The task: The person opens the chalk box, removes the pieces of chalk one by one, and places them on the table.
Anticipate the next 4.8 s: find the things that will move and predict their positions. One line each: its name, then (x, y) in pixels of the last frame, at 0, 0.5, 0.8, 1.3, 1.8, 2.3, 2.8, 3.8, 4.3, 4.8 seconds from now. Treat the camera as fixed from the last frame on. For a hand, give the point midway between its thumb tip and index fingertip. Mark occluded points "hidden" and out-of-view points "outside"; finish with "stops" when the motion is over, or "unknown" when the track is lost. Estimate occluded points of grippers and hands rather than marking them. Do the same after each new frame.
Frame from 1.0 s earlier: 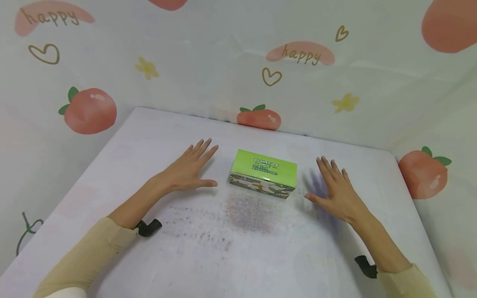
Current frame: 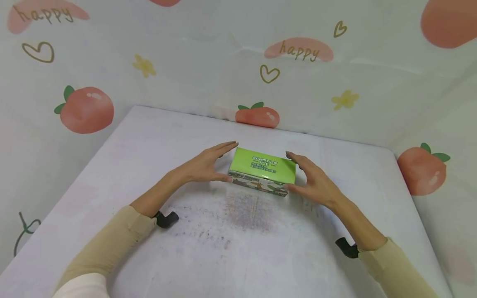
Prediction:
right hand: (283, 170) (277, 171) (277, 170) (277, 171) (278, 170) (277, 172) (279, 168) (285, 162) (294, 164) (296, 155)

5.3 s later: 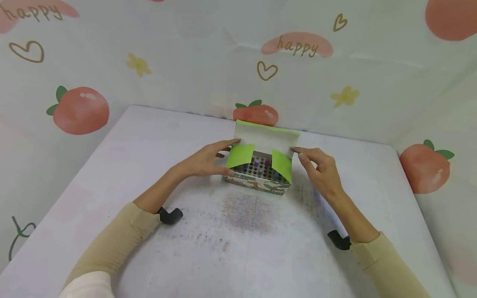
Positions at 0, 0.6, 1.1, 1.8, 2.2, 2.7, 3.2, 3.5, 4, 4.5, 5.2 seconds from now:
left hand: (235, 156) (237, 157) (237, 157) (237, 155) (231, 149) (225, 141) (221, 147) (220, 149) (224, 154) (232, 155) (240, 157)
right hand: (295, 153) (288, 159) (287, 161) (282, 165) (288, 160) (295, 158) (306, 157) (309, 159) (304, 166) (295, 167) (285, 170)

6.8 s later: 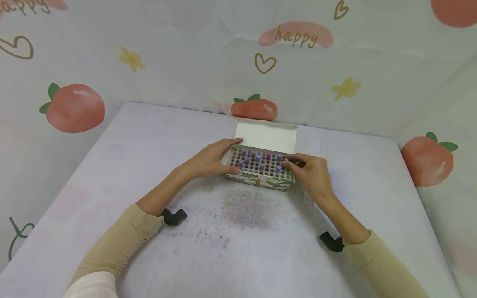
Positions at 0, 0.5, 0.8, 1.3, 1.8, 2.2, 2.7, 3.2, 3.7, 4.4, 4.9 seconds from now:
pink chalk stick: (285, 161) (285, 160) (285, 160) (284, 161) (278, 163) (269, 173) (255, 189) (250, 197) (246, 206) (243, 210) (239, 209)
right hand: (281, 161) (286, 157) (286, 154) (287, 150) (280, 152) (273, 161) (258, 173) (251, 183) (246, 193) (244, 197) (244, 199)

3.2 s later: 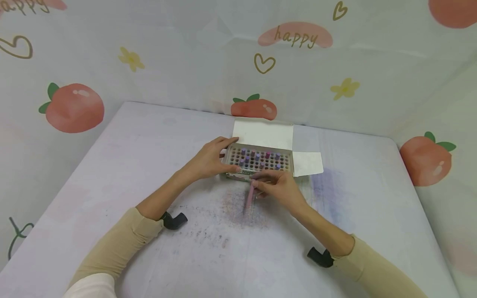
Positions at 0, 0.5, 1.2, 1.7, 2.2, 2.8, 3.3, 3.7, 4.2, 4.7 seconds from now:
pink chalk stick: (250, 197) (245, 206) (243, 210) (238, 209) stops
right hand: (250, 183) (246, 193) (243, 197) (243, 199) (248, 193) (262, 179) (275, 166) (281, 161) (278, 166) (276, 170)

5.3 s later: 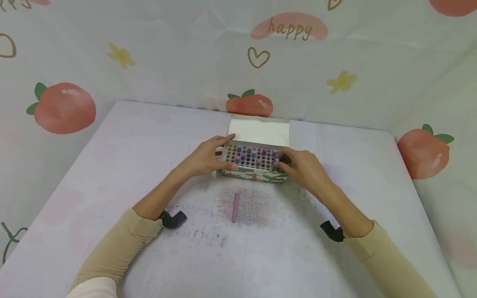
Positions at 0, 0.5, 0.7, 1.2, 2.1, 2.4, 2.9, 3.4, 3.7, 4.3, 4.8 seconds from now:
blue chalk stick: (277, 161) (276, 159) (277, 158) (279, 159) (261, 180) (257, 184) (250, 195) (246, 202) (243, 206) (239, 208) (239, 208)
right hand: (275, 166) (277, 159) (278, 154) (281, 149) (262, 169) (258, 174) (250, 183) (247, 189) (244, 194) stops

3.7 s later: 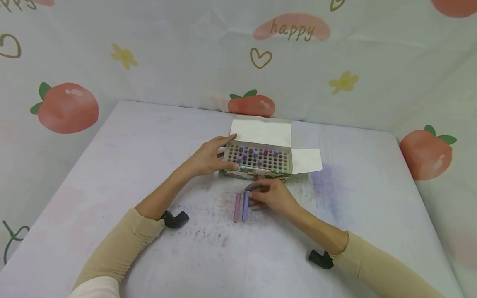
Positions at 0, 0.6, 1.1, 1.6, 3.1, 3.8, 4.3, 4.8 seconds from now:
right hand: (245, 194) (244, 197) (245, 196) (246, 193) (278, 149) (276, 153) (273, 154) (275, 151)

